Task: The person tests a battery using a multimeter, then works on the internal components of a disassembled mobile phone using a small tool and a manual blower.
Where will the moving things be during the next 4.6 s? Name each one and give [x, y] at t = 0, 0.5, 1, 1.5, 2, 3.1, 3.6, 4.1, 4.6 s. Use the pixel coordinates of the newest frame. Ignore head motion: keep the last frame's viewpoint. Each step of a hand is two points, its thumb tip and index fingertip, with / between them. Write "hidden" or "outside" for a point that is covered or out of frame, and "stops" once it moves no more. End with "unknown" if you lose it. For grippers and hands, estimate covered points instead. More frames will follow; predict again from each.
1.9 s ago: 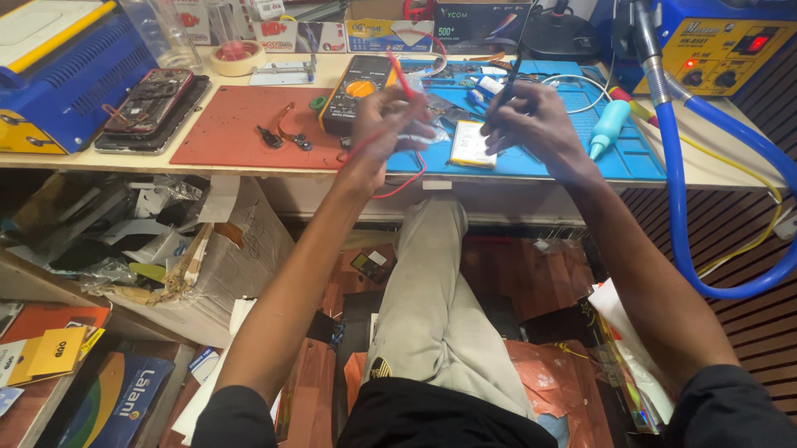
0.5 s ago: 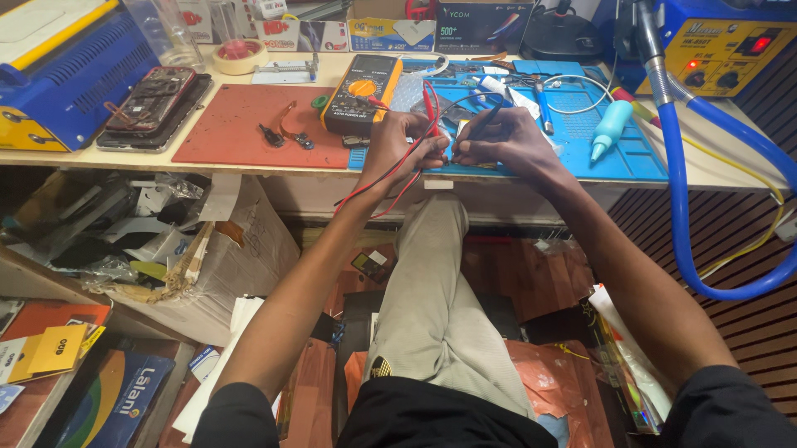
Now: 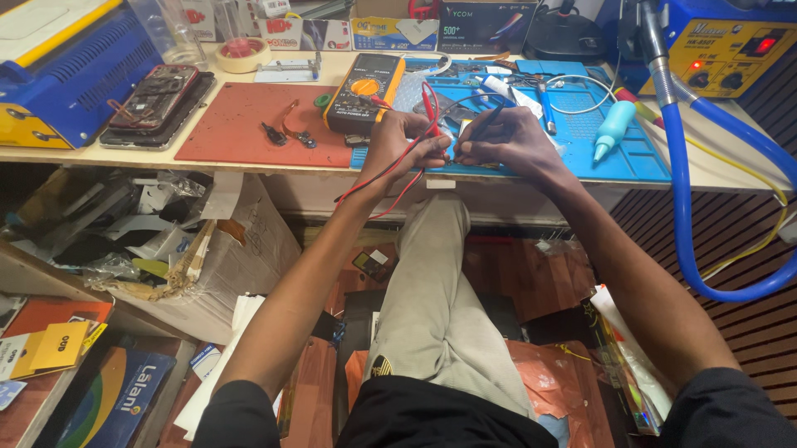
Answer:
red multimeter probe: [432, 119] [429, 127] [429, 128] [431, 121] [432, 123] [433, 116] [432, 115] [430, 114] [424, 103]
left hand: [449, 140]/[445, 138] [446, 137]/[442, 136] [444, 137]/[441, 136] [452, 142]/[446, 140] [453, 143]/[447, 141] [451, 142]/[446, 140] [450, 140]/[444, 141] [450, 142]/[445, 138] [437, 124]/[438, 126]

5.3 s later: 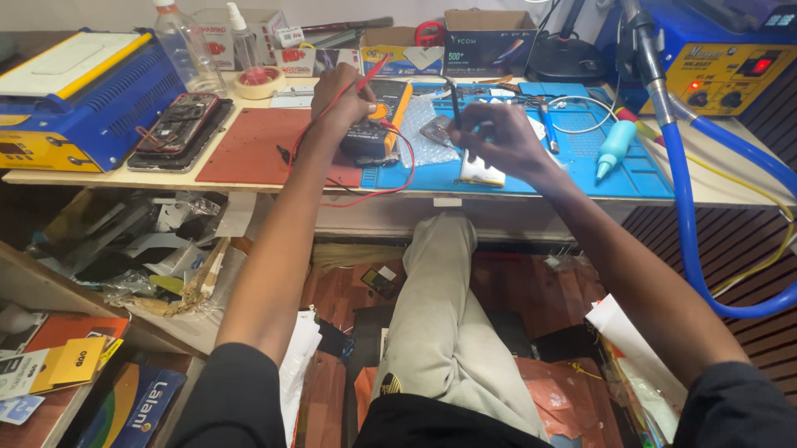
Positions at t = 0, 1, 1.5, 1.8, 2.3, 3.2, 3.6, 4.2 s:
black multimeter probe: [456, 106] [408, 83] [401, 81] [401, 80] [397, 84] stops
left hand: [373, 108]/[368, 103] [365, 103]/[376, 96] [373, 109]/[376, 101] [370, 108]/[381, 100] [367, 102]/[377, 100] [373, 109]/[383, 97] stops
right hand: [454, 137]/[457, 138] [411, 99]/[416, 86] [409, 100]/[414, 90] [408, 100]/[413, 91] [416, 107]/[408, 89] [391, 117]/[405, 93] [405, 110]/[407, 94] [402, 117]/[407, 93]

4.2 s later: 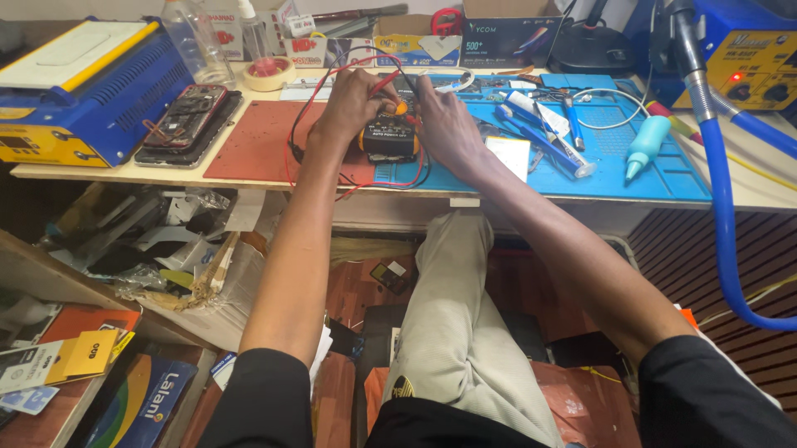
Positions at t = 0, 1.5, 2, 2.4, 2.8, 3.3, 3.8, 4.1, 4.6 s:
red multimeter probe: [386, 82] [459, 139] [457, 141] stops
black multimeter probe: [411, 87] [509, 143] stops
left hand: [394, 105]/[397, 94] [470, 142]/[464, 134] [470, 140]/[464, 134] [468, 143]/[463, 137] [468, 142]/[460, 143] [467, 144]/[459, 144] stops
right hand: [418, 118]/[425, 93] [493, 164]/[490, 159] [492, 169]/[488, 160] stops

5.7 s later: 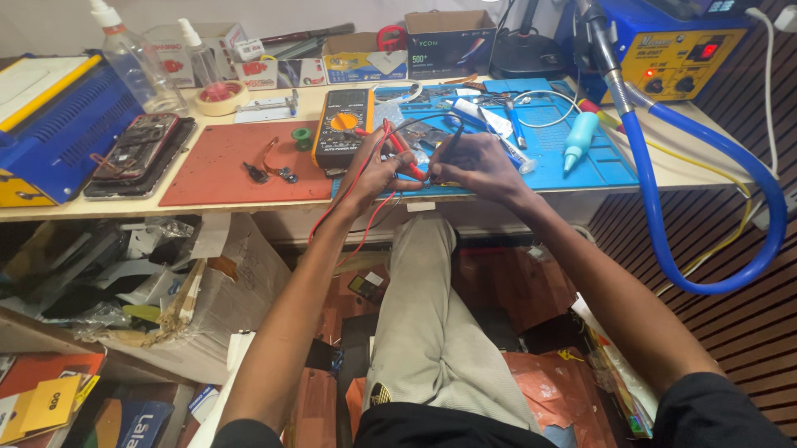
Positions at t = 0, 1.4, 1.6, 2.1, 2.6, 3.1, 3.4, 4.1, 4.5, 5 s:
red multimeter probe: [402, 151] [399, 108] stops

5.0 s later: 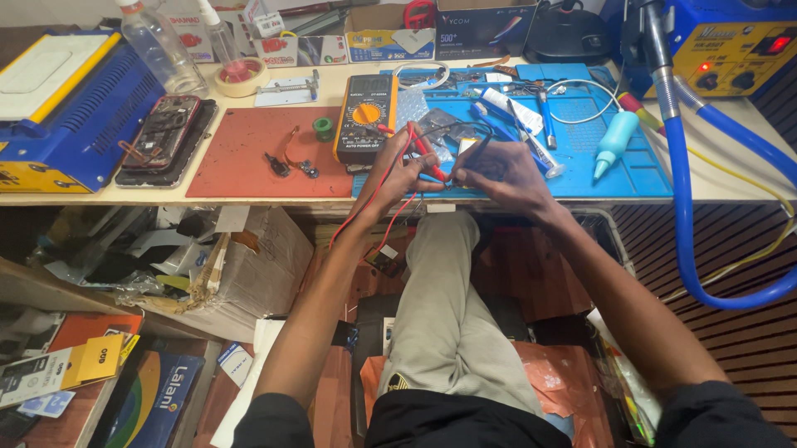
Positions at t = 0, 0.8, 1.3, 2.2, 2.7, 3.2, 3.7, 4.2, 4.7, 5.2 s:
red multimeter probe: [426, 153] [361, 245] [359, 294] stops
black multimeter probe: [476, 153] [420, 152] [381, 158] [371, 149] [377, 140] [377, 140] [368, 142] [412, 167] hidden hidden
silver phone battery with yellow edges: [470, 149] [470, 149] [470, 149] [470, 149] [470, 149] [470, 149] [470, 149] [470, 149] [486, 151] [489, 131]
orange and black multimeter: [366, 118] [366, 118] [366, 157] [354, 204] stops
left hand: [437, 155]/[429, 145] [390, 156]/[379, 156] [364, 141]/[366, 126] [349, 144]/[351, 138] [361, 119]/[362, 111] [365, 118]/[356, 108] [348, 107]/[350, 126] [424, 160]/[420, 156] [439, 186]/[439, 175] [450, 172]/[447, 154]
right hand: [460, 176]/[457, 169] [433, 172]/[427, 155] [397, 170]/[391, 157] [390, 163]/[390, 156] [403, 156]/[394, 152] [397, 159]/[395, 157] [387, 162]/[388, 156] [477, 166]/[451, 157] [503, 197]/[445, 169] [473, 207]/[461, 154]

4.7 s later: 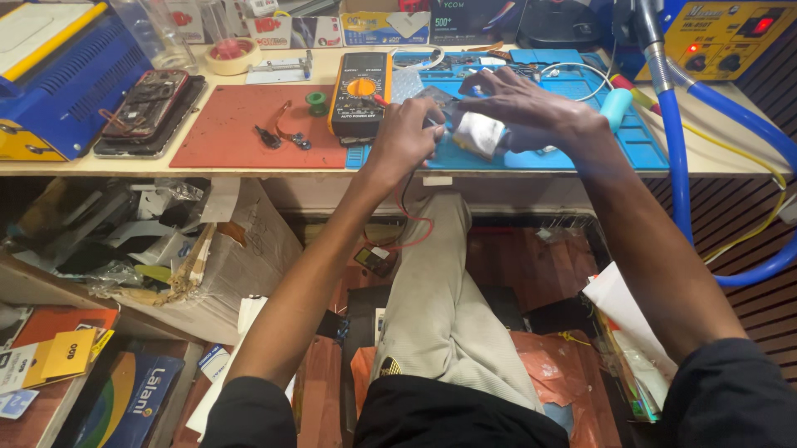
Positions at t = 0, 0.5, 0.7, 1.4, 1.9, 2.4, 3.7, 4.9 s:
silver phone battery with yellow edges: [479, 134] [482, 112] [481, 111] [479, 108] [477, 108] [469, 115] [444, 115] [300, 125]
left hand: [441, 132]/[441, 121] [453, 108]/[450, 90] [449, 103]/[448, 79] [435, 78]/[441, 78] [438, 81]/[442, 84] [434, 86]/[436, 87] [445, 114]/[437, 95] [302, 110]/[276, 103]
right hand: [506, 141]/[448, 108] [478, 142]/[467, 81] [472, 146]/[464, 80] [466, 143]/[462, 75] [463, 141]/[461, 72] [455, 147]/[452, 80] [457, 117]/[464, 106] [524, 127]/[517, 99]

